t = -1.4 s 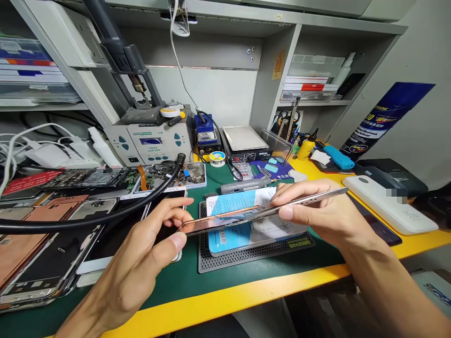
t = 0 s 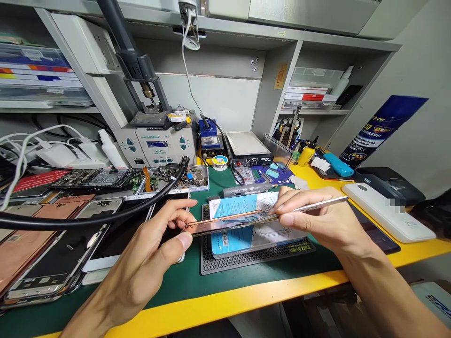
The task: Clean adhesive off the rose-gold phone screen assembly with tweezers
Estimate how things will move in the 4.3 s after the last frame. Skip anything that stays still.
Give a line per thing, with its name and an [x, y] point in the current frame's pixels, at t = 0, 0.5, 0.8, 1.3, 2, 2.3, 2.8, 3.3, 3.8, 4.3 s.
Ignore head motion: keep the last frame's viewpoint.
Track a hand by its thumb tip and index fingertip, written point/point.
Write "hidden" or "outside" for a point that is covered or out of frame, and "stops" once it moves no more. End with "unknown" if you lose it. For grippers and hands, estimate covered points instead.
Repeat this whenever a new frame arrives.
metal tweezers: [302, 209] [297, 208] [294, 206] [291, 207] [292, 205] [292, 205] [292, 205] [291, 204] stops
right hand: [278, 218]/[279, 217] [279, 215]/[279, 215] [278, 214]/[278, 213] [278, 214]/[281, 213] [277, 213]/[278, 214] [278, 213]/[279, 214] [278, 212]/[279, 215] [278, 212]/[281, 216] [280, 212]/[279, 212] [279, 206]/[277, 207]

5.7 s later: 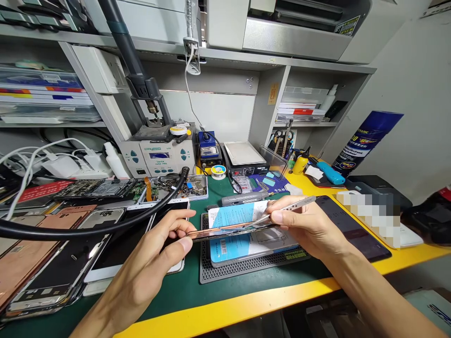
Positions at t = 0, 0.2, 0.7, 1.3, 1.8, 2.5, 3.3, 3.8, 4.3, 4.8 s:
rose-gold phone screen assembly: [229, 229] [229, 230] [231, 234] [229, 241] [233, 233] [236, 236] stops
metal tweezers: [284, 210] [285, 209] [297, 202] [299, 205] [296, 207] [297, 239] outside outside outside outside
left hand: [186, 232]/[193, 216] [187, 231]/[194, 215] [186, 240]/[190, 215] [194, 268]/[196, 223] [201, 263]/[205, 223] [161, 285]/[168, 246] unknown
right hand: [270, 216]/[271, 212] [273, 212]/[275, 213] [284, 205]/[292, 214] [285, 213]/[280, 209] [283, 216]/[277, 213] [264, 249]/[266, 244] outside outside outside outside

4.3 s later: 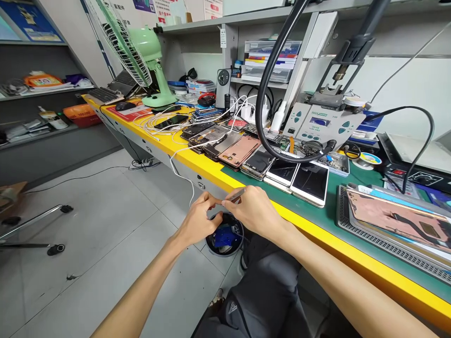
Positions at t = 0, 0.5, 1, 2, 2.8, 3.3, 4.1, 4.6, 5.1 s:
rose-gold phone screen assembly: [398, 221] [398, 221] [398, 221] [398, 221] [398, 221] [398, 221] [399, 219] [414, 223] [398, 216]
metal tweezers: [230, 199] [231, 200] [230, 200] [231, 200] [326, 217] hidden outside hidden hidden
left hand: [220, 213]/[223, 210] [223, 211]/[225, 208] [225, 208]/[221, 208] [224, 210]/[221, 209] [223, 214]/[214, 221] [345, 223]/[359, 201] [359, 217]/[380, 194] [377, 230]/[383, 196] [365, 222]/[380, 193]
right hand: [229, 201]/[226, 209] [229, 201]/[227, 210] [229, 201]/[225, 209] [229, 201]/[226, 209] [305, 222]/[296, 223] unknown

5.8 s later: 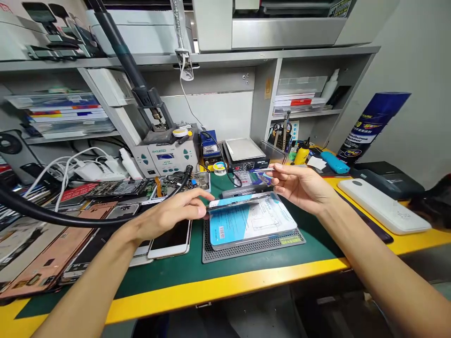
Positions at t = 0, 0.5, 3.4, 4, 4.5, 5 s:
left hand: [207, 208]/[216, 202] [206, 201]/[215, 202] [205, 202]/[213, 205] [206, 200]/[213, 205] [206, 201]/[216, 203] [206, 199]/[203, 213]

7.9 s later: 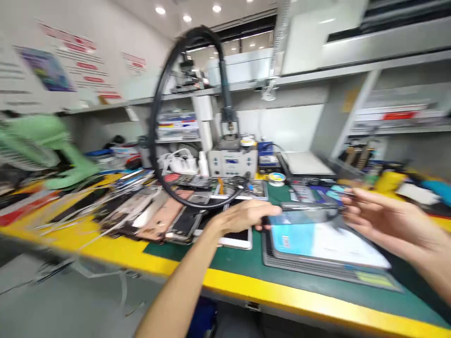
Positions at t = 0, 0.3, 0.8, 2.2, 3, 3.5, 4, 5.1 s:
rose-gold phone screen assembly: [302, 215] [308, 212] [304, 209] [308, 212] [315, 217] stops
metal tweezers: hidden [357, 186] [359, 186] [364, 191] [387, 209] [387, 209] [387, 209] [383, 211]
left hand: [286, 211]/[274, 223] [283, 201]/[277, 219] [281, 198]/[281, 217] [281, 204]/[280, 217] [282, 216]/[282, 220] [284, 215]/[284, 220] stops

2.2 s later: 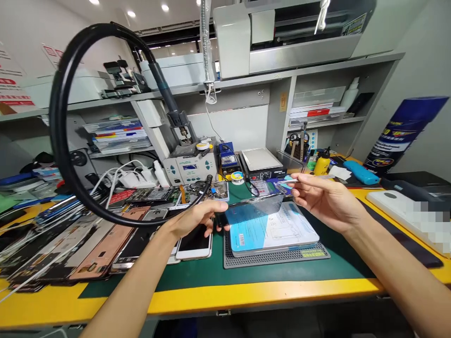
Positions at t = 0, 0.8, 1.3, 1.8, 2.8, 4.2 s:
metal tweezers: [292, 181] [303, 195] [303, 195] [302, 195] [300, 198] [297, 197]
left hand: [228, 206]/[231, 218] [229, 218]/[235, 221] [231, 218]/[236, 220] [233, 218]/[236, 224] [231, 221]/[235, 223] [232, 222]/[236, 226]
right hand: [298, 177]/[292, 175] [283, 205]/[281, 198] [283, 204]/[282, 198] [285, 205]/[283, 198] [286, 207]/[282, 202] [282, 204]/[279, 203]

